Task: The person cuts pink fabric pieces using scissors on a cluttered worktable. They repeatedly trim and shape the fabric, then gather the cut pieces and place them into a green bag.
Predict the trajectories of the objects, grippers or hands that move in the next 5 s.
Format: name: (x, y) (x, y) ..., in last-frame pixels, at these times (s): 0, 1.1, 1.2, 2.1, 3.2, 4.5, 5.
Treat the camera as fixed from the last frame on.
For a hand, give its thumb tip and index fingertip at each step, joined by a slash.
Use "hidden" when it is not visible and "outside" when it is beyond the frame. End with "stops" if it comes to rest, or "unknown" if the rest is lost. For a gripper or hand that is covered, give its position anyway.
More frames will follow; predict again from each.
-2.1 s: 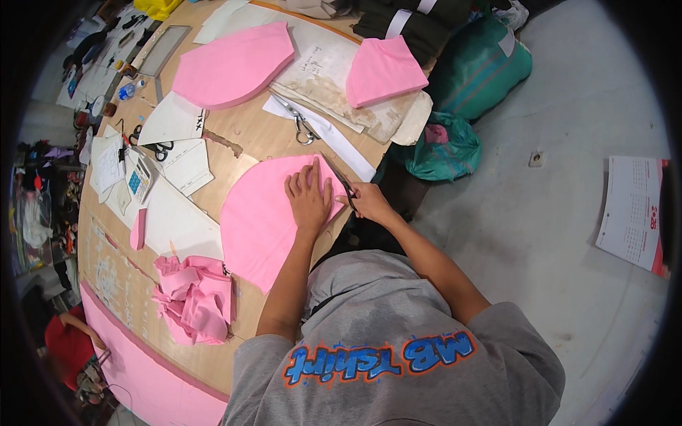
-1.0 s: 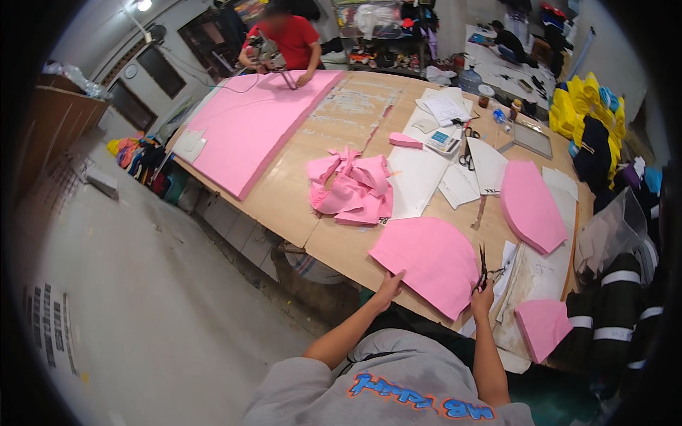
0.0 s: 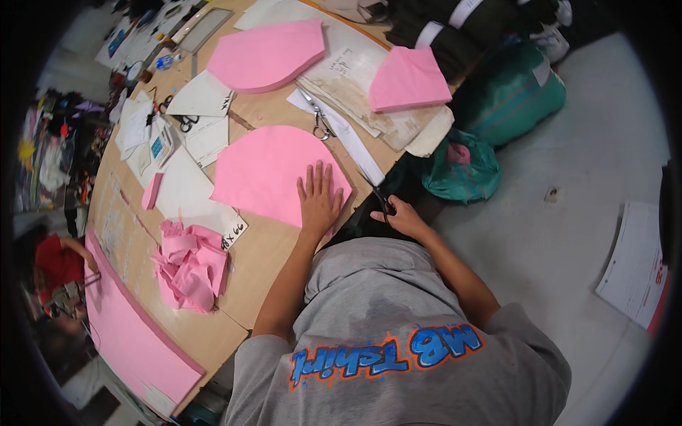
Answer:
black scissors: (379, 196) (364, 204) (363, 204) (361, 205) (355, 198) (350, 185) (349, 185)
right hand: (370, 216)/(390, 211) (357, 228)/(377, 220) (356, 228)/(376, 222) (350, 225)/(371, 221) (345, 214)/(356, 198) (337, 203)/(358, 200) (337, 203)/(355, 198)

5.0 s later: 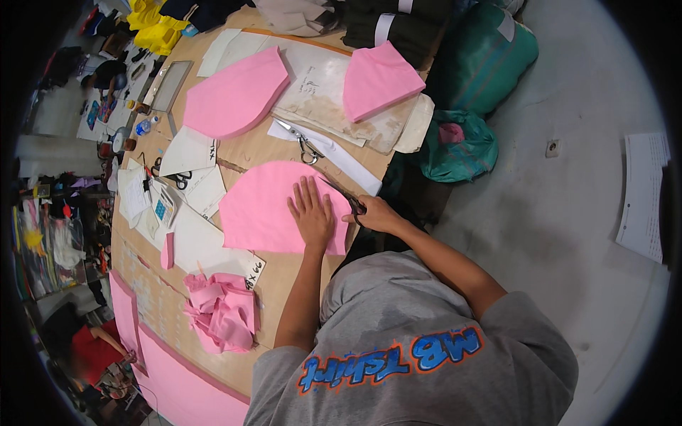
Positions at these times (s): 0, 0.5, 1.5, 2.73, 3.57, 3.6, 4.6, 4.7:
black scissors: (350, 199) (351, 199) (345, 189) (343, 183) (343, 181) (342, 181) (310, 160) (304, 165)
right hand: (342, 220)/(359, 209) (344, 219)/(364, 214) (337, 208)/(350, 194) (337, 199)/(356, 191) (338, 197)/(356, 188) (337, 198)/(355, 188) (313, 181)/(325, 170) (310, 184)/(320, 172)

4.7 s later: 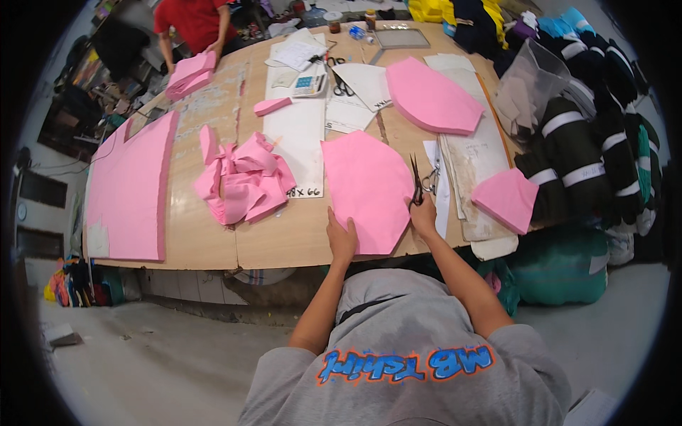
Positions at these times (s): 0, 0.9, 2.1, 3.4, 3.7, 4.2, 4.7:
stack of pink fabric sleeve pieces: (367, 194) (360, 203) (358, 225) (354, 221) stops
black scissors: (417, 184) (430, 248) (404, 254) (403, 234) (402, 238) stops
left hand: (351, 219)/(329, 207) (348, 177)/(334, 160) (364, 181)/(357, 163) (395, 220)/(398, 197) stops
right hand: (405, 197)/(417, 199) (417, 253)/(420, 264) (388, 265)/(401, 275) (386, 240)/(402, 252) (387, 240)/(401, 254) (385, 246)/(402, 260) (386, 245)/(400, 260)

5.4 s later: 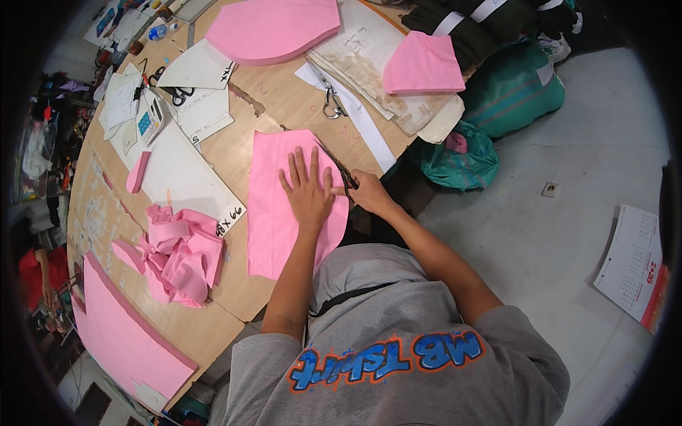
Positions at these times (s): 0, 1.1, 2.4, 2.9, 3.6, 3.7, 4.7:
stack of pink fabric sleeve pieces: (293, 204) hidden (282, 200) (280, 193) stops
black scissors: (344, 174) (340, 169) (360, 165) (377, 201) (364, 203) stops
right hand: (331, 192)/(354, 189) (326, 182)/(350, 182) (352, 181)/(365, 183) (368, 223)/(388, 221) (353, 229)/(372, 223) (353, 229)/(373, 225) (351, 221)/(373, 223)

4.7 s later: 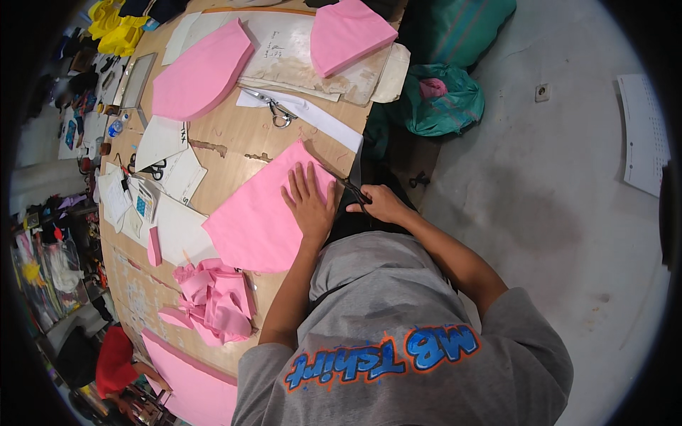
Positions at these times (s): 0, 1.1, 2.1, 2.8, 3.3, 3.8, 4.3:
black scissors: (351, 187) (346, 182) stops
left hand: (332, 183)/(308, 163) (333, 185)/(310, 164) (311, 171)/(298, 151) (312, 171)/(299, 150) unknown
right hand: (346, 211)/(371, 204) (339, 206)/(360, 196) (329, 196)/(355, 190) (338, 203)/(361, 197) (335, 200)/(360, 196) stops

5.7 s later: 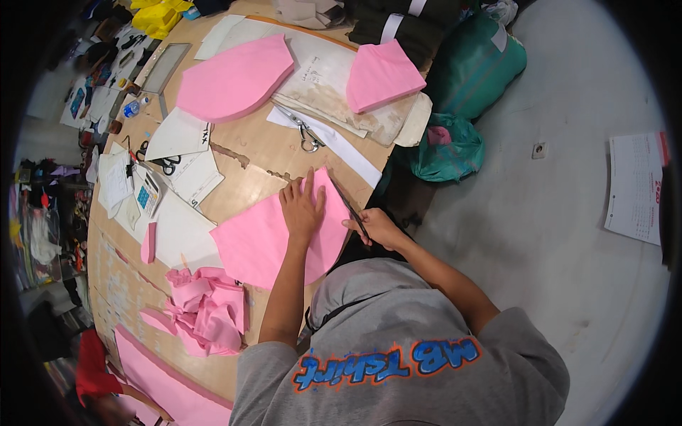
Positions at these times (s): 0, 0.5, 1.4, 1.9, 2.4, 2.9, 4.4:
stack of pink fabric sleeve pieces: (280, 232) (282, 235) (282, 233) (279, 223) (299, 98) (225, 6) (226, 29)
black scissors: (355, 216) (360, 201) (342, 182) (331, 163) (387, 54) (301, 15) (308, 174)
left hand: (323, 188)/(310, 168) (315, 194)/(300, 176) (234, 251)/(232, 257) (239, 251)/(235, 246) (235, 104)/(224, 113) outside (319, 284)/(305, 287)
right hand: (342, 223)/(360, 233) (348, 213)/(365, 219) (332, 205)/(347, 200) (324, 189)/(338, 180) (372, 72)/(380, 66) (281, 13)/(288, 18) (326, 181)/(326, 161)

